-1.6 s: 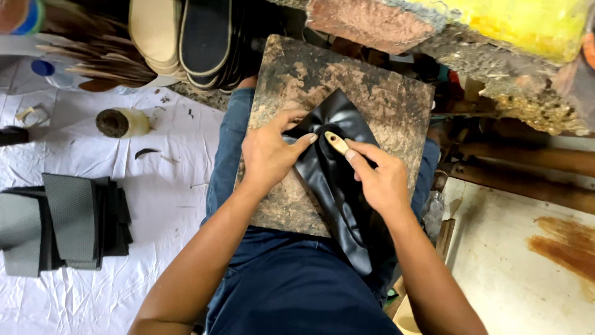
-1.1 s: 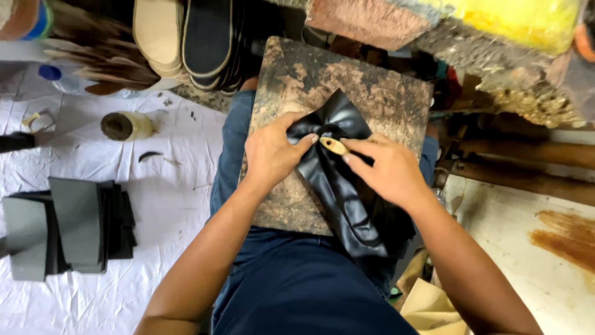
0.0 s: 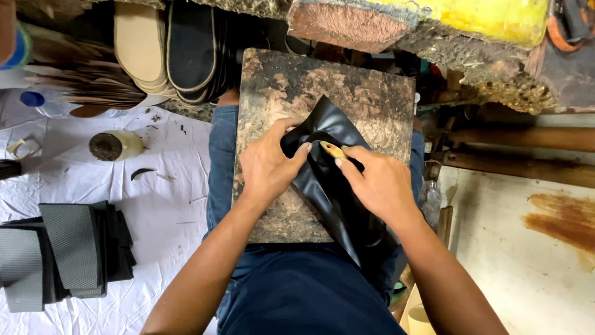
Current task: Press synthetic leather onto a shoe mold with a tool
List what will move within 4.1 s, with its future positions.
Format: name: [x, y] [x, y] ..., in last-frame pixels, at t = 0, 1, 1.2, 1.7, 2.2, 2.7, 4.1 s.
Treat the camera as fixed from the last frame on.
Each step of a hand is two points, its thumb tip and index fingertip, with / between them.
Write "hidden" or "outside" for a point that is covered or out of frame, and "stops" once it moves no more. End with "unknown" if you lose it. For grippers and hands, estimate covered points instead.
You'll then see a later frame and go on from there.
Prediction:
small wooden-handled tool: [336, 153] [341, 171] [331, 160] [330, 162] [348, 163] [342, 170] [326, 150]
right hand: [341, 163]/[344, 154] [349, 180]/[341, 168] [345, 169]/[339, 157] [339, 170]/[328, 159] [358, 169]/[346, 168] [349, 183]/[340, 170] [334, 165]/[328, 152]

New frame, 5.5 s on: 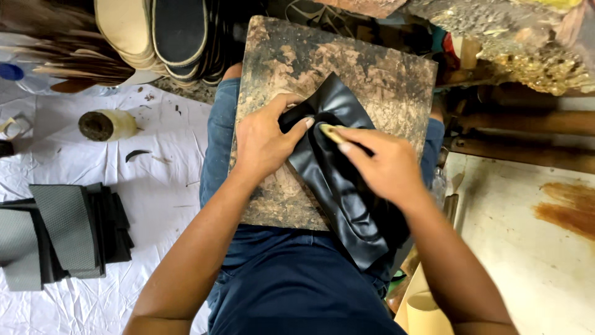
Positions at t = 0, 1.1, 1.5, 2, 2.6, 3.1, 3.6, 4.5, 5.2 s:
black synthetic leather on a sole mold: [346, 171] [352, 182] [353, 179] [357, 179] [355, 181] [354, 175] [324, 132] stops
small wooden-handled tool: [335, 136] [355, 154] [351, 168] [357, 162] [355, 169] [351, 196] [327, 140] [341, 124] [343, 170]
left hand: [309, 120]/[303, 98] [312, 130]/[304, 106] [324, 131]/[310, 105] [325, 134]/[309, 109] [324, 134]/[312, 110] [322, 133]/[309, 110] [275, 89]/[255, 46] [299, 111]/[304, 87] [304, 116]/[309, 91]
right hand: [345, 148]/[338, 135] [362, 162]/[355, 149] [359, 178]/[354, 167] [365, 175]/[358, 165] [366, 180]/[359, 166] [362, 210]/[356, 197] [339, 153]/[339, 132] [353, 141]/[342, 128] [356, 179]/[347, 166]

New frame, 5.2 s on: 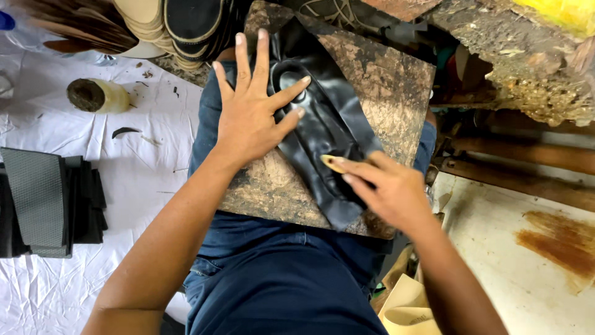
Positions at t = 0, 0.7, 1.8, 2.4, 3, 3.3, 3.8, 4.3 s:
small wooden-handled tool: [336, 165] [333, 169] [350, 180] [358, 144] [395, 151] [370, 157] [375, 178] [364, 179]
left hand: [303, 104]/[310, 80] [313, 123]/[315, 82] [309, 123]/[313, 81] [309, 118]/[308, 77] [308, 123]/[309, 78] [355, 150]/[371, 106] [349, 148]/[364, 108] [350, 150]/[367, 110]
right hand: [348, 175]/[340, 161] [347, 181]/[341, 160] [359, 192]/[356, 174] [365, 154]/[366, 141] [394, 174]/[390, 154] [375, 173]/[378, 155] [376, 195]/[378, 178] [377, 196]/[374, 179]

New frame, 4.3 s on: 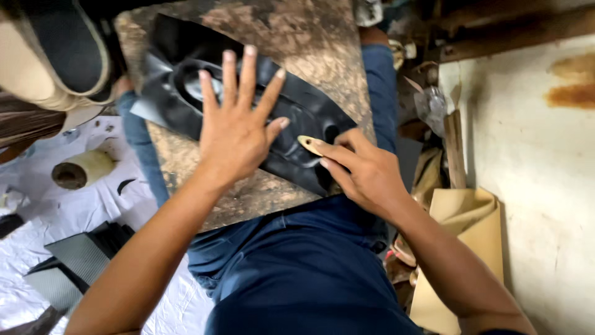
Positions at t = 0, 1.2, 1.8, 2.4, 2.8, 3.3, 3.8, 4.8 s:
black synthetic leather on a sole mold: [251, 107] [239, 107] [236, 105] [238, 105] [236, 105] [232, 112] [233, 115] [232, 142]
small wooden-handled tool: [313, 146] [327, 151] [327, 146] [306, 146] [316, 134] [298, 110] [241, 95] hidden
left hand: [291, 120]/[286, 70] [287, 121]/[277, 70] [281, 112]/[272, 69] [273, 106]/[268, 67] [262, 108]/[261, 70] [194, 101]/[105, 65] [163, 81]/[143, 72] [160, 167]/[163, 181]
right hand: [334, 156]/[323, 141] [342, 151]/[318, 146] [342, 163]/[330, 150] [316, 161]/[310, 144] [325, 148]/[316, 136] [306, 119]/[298, 106] [258, 96]/[246, 85] outside

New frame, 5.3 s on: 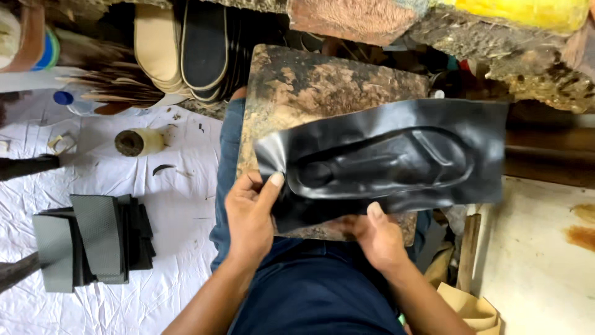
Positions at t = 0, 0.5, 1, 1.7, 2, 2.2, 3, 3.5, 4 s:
black synthetic leather on a sole mold: [381, 163] [360, 139] [316, 109] [349, 134] [355, 160] [346, 175] [348, 173] [356, 141] [356, 141]
small wooden-handled tool: hidden hidden hidden hidden hidden hidden [393, 191] [360, 177] [358, 155]
left hand: [274, 176]/[269, 184] [259, 211]/[293, 162] [311, 181]/[303, 177] [315, 157]/[314, 161] [326, 171]/[324, 168] [300, 174]/[273, 126] [318, 223]/[306, 227] [328, 212]/[301, 169] [327, 214]/[303, 169]
right hand: [359, 201]/[328, 213] [363, 185]/[370, 141] [354, 185]/[355, 191] [365, 129]/[369, 136] [387, 129]/[384, 146] [484, 78]/[486, 65] [387, 202]/[394, 185] [376, 181]/[371, 172] [371, 165]/[370, 156]

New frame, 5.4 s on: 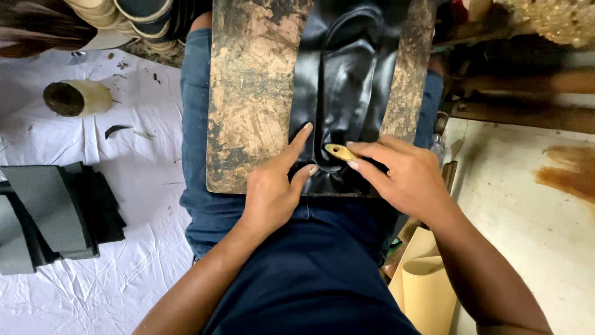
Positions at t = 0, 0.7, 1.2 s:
small wooden-handled tool: [342, 154] [358, 140] [356, 148]
right hand: [352, 162]/[343, 154] [367, 151]/[370, 146] [358, 169]/[351, 157]

